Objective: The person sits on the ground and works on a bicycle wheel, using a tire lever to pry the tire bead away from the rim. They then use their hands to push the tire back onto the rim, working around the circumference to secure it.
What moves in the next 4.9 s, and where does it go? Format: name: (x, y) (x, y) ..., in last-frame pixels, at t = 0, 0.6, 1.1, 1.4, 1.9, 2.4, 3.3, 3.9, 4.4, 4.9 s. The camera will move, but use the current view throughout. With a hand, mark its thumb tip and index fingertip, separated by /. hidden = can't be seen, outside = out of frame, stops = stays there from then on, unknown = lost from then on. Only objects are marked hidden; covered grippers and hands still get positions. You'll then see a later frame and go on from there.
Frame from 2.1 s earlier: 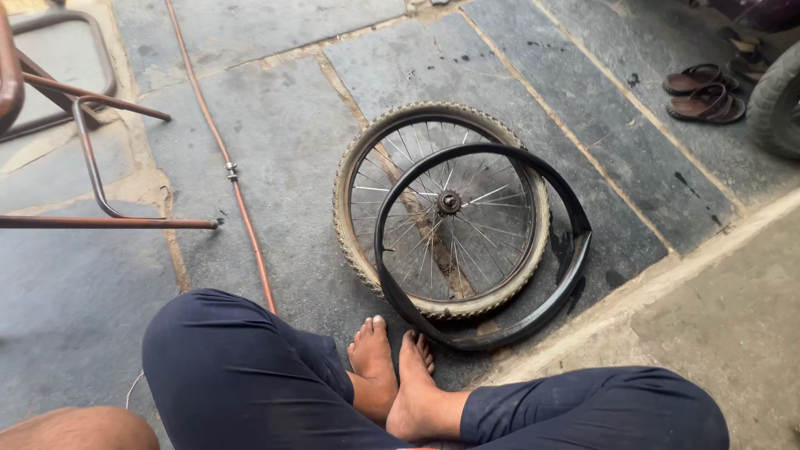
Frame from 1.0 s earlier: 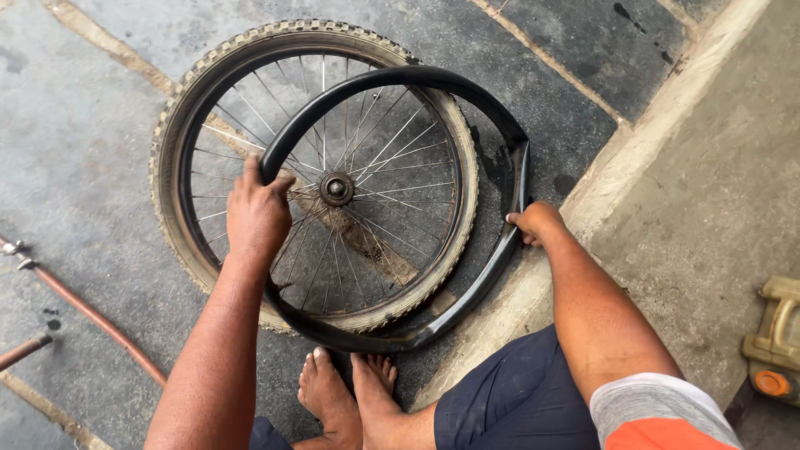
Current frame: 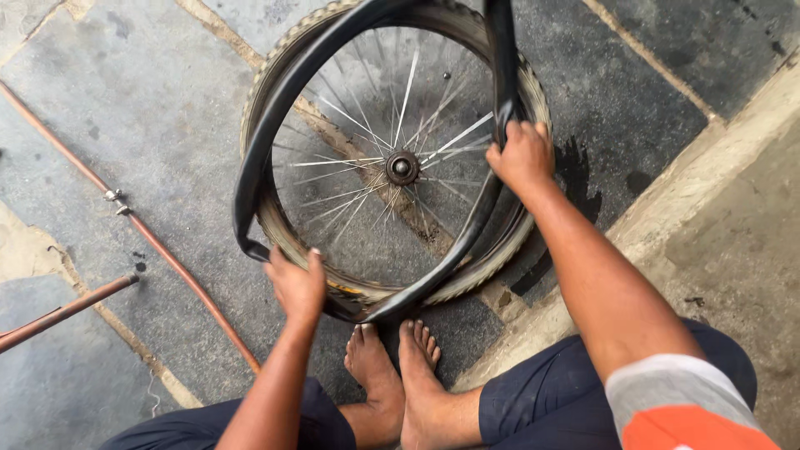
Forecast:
black rubber inner tube: (488, 200) (546, 206) (541, 202) (539, 204) (533, 206) (531, 208) (547, 227) (556, 232) (547, 229) (544, 233)
left hand: (313, 248)/(271, 243) (338, 300)/(322, 273) (353, 134)/(359, 118) (203, 108)/(198, 88) (164, 121)/(157, 75) (318, 158)/(318, 114) (375, 324)/(383, 299) (377, 319)/(392, 300) (379, 326)/(390, 305) (377, 328)/(391, 306)
right hand: (495, 146)/(512, 136) (605, 129)/(604, 126) (589, 141)/(592, 138) (599, 129)/(598, 118) (575, 151)/(580, 144) (564, 141)/(563, 130) (462, 296)/(453, 281) (472, 317)/(454, 294) (461, 330)/(446, 308) (466, 317)/(458, 311)

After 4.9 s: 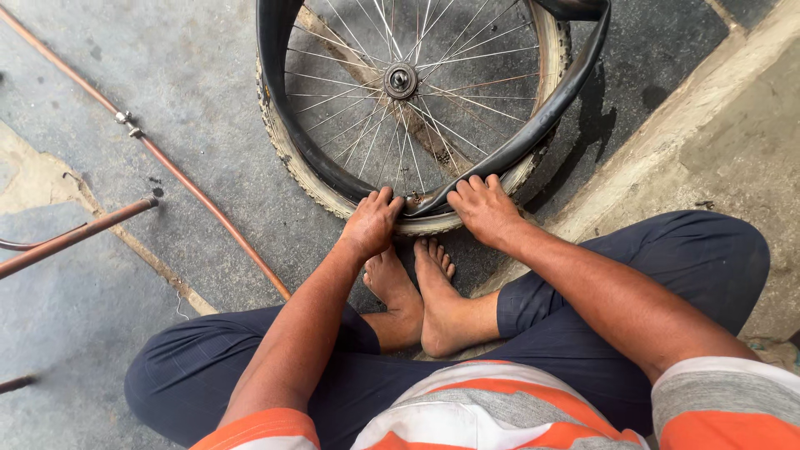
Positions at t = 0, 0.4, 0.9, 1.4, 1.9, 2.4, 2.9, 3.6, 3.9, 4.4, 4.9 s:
spoked bicycle wheel with tire: (400, 81) (400, 84) (392, 74) (396, 76) (391, 65) (390, 66) (399, 70) (387, 67) stops
black rubber inner tube: (546, 119) (542, 115) (538, 103) (534, 102) (530, 99) (525, 99) (529, 100) (514, 93) (518, 89) (508, 89) (511, 92)
left hand: (385, 230)/(397, 207) (388, 227)/(396, 213) (388, 226)/(395, 216) (400, 228)/(405, 217) (391, 214)/(397, 210) (385, 217)/(392, 212) (388, 216)/(389, 214) (389, 224)/(383, 213) (387, 215)/(383, 208) (371, 177)/(372, 172) (376, 181)/(375, 175)
right hand: (471, 211)/(463, 206) (468, 205)/(464, 200) (476, 200)/(461, 197) (472, 193)/(472, 199) (465, 189)/(466, 190) (466, 187)/(467, 185) (463, 214)/(474, 181) (426, 220)/(412, 184) (411, 216)/(403, 188) (413, 214)/(405, 183) (413, 221)/(403, 189)

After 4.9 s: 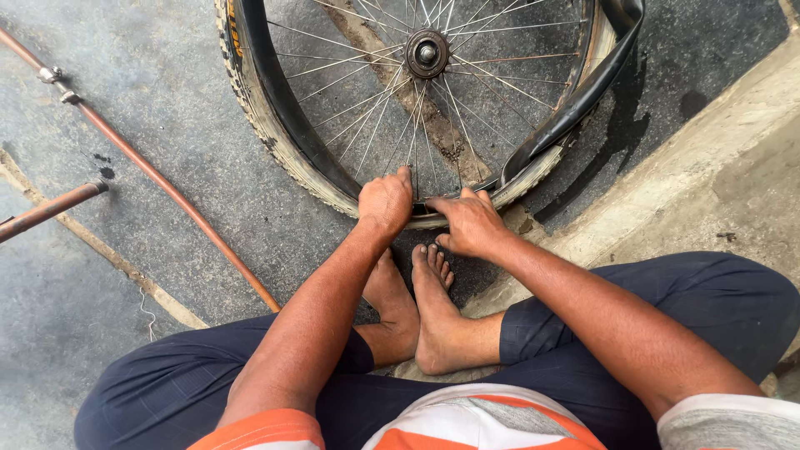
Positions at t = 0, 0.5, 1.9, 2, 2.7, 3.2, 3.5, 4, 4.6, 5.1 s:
left hand: (400, 189)/(399, 181) (401, 189)/(402, 185) (420, 224)/(417, 212) (421, 222)/(418, 211) (422, 219)/(420, 206) (421, 214)/(419, 204) (421, 218)/(419, 205) (424, 222)/(423, 207) (423, 217)/(422, 211) (424, 217)/(421, 213)
right hand: (442, 243)/(432, 204) (435, 228)/(441, 215) (434, 228)/(437, 216) (437, 228)/(438, 217) (439, 211)/(441, 205) (437, 214)/(437, 203) (437, 224)/(445, 206) (489, 217)/(508, 189) (438, 225)/(440, 209) (438, 222)/(440, 208)

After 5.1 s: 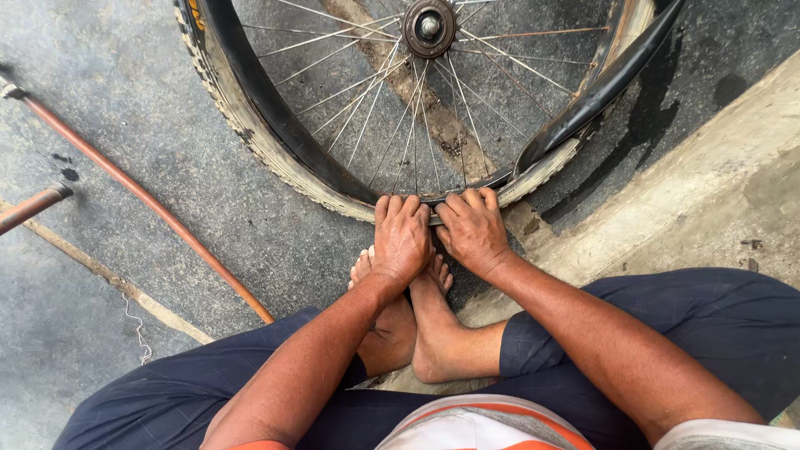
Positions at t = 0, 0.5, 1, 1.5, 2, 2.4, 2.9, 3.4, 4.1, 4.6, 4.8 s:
spoked bicycle wheel with tire: (429, 26) (430, 23) (422, 31) (435, 28) (411, 39) (444, 72) (449, 59) (436, 13) stops
black rubber inner tube: (590, 100) (592, 101) (590, 102) (600, 97) (593, 57) (609, 77) (609, 117) (599, 87) stops
metal tire lever: hidden hidden hidden hidden outside (741, 294) (623, 240) (453, 196) (456, 210) (454, 204) (452, 203)
left hand: (425, 220)/(421, 216) (428, 223)/(423, 211) (425, 221)/(421, 209) (426, 221)/(425, 208) (433, 229)/(429, 216) (449, 247)/(443, 231) (444, 234)/(443, 224) (432, 214)/(432, 209) stops
right hand: (439, 225)/(442, 210) (442, 225)/(447, 214) (444, 219)/(447, 206) (440, 222)/(446, 212) outside (738, 311)/(756, 314) (645, 264)/(640, 235) (468, 210)/(463, 198) (467, 237)/(459, 207) (466, 233)/(458, 206) (461, 224)/(455, 200)

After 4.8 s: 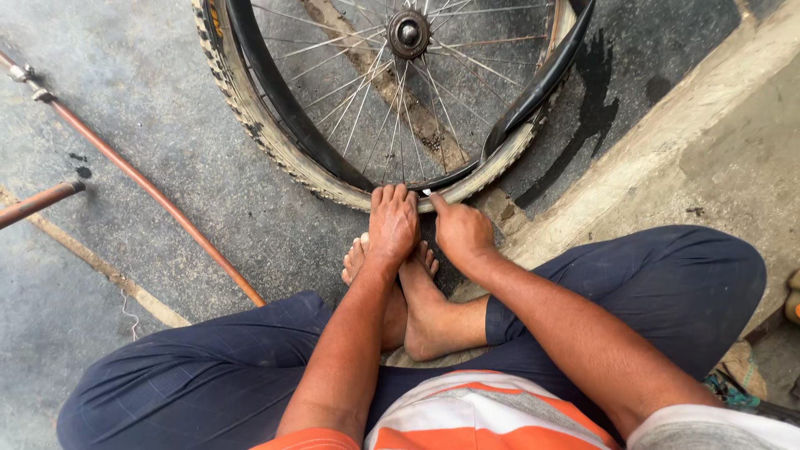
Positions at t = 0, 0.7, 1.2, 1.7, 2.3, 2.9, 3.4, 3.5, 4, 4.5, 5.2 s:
spoked bicycle wheel with tire: (408, 34) (409, 29) (401, 21) (402, 24) (404, 27) (396, 27) (400, 42) (403, 20) (396, 38) (407, 38) (420, 48)
black rubber inner tube: (542, 87) (541, 83) (542, 77) (543, 77) (546, 69) (545, 79) (549, 86) (546, 75) (544, 88) (548, 89) (574, 50)
metal tire lever: (431, 196) (430, 199) (425, 198) (425, 197) (431, 207) (444, 210) (491, 250) (500, 258) stops
left hand: (412, 207)/(410, 201) (412, 201)/(411, 192) (412, 198)/(409, 189) (409, 197)/(409, 187) (413, 198)/(412, 185) (413, 196)/(410, 187) (414, 203)/(410, 183) (413, 204)/(409, 181) (413, 205)/(410, 186) (418, 209)/(414, 185) (444, 223)/(446, 184)
right hand: (440, 215)/(433, 194) (442, 205)/(434, 188) (440, 214)/(432, 187) (443, 206)/(431, 183) (442, 201)/(433, 180) (469, 197)/(450, 184) (441, 208)/(436, 179) (434, 203)/(433, 171) (434, 207)/(436, 189) (434, 212)/(423, 162) (562, 193)/(574, 151)

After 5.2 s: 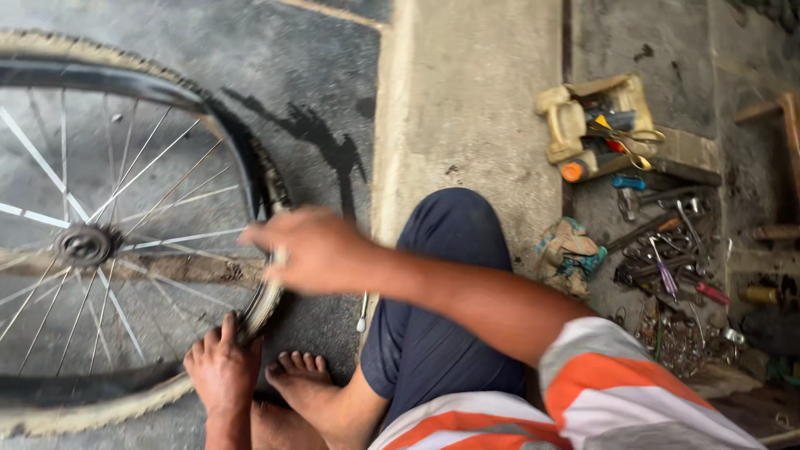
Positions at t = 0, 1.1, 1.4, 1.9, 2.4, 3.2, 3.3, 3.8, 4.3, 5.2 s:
spoked bicycle wheel with tire: (82, 246) (114, 260) (77, 246) (33, 239) (37, 230) (48, 236) (50, 237) (54, 237) (48, 233) (65, 229)
black rubber inner tube: (231, 138) (236, 156) (240, 172) (209, 176) (203, 176) (208, 184) (208, 185) (210, 184) (207, 175) (222, 173)
small valve nut: (452, 170) (451, 170) (396, 140) (187, 320) (192, 311) (195, 312) (194, 312) (190, 313) (192, 315) (201, 311)
left hand: (260, 338)/(230, 309) (275, 344)/(251, 340) (252, 337)/(215, 329) (225, 339)/(187, 335) (218, 335)/(185, 332) (224, 335)/(188, 332) (224, 335)/(188, 332) (224, 333)/(187, 330) (224, 336)/(184, 330) (195, 335)/(160, 332)
right hand: (281, 269)/(259, 234) (456, 172)/(456, 174) (398, 135)/(390, 121) (192, 316)/(189, 308) (198, 307)/(200, 309) (203, 306)/(204, 309) (202, 307)/(203, 310) (199, 309)/(189, 300) (195, 312)/(193, 299) (210, 309)/(213, 295)

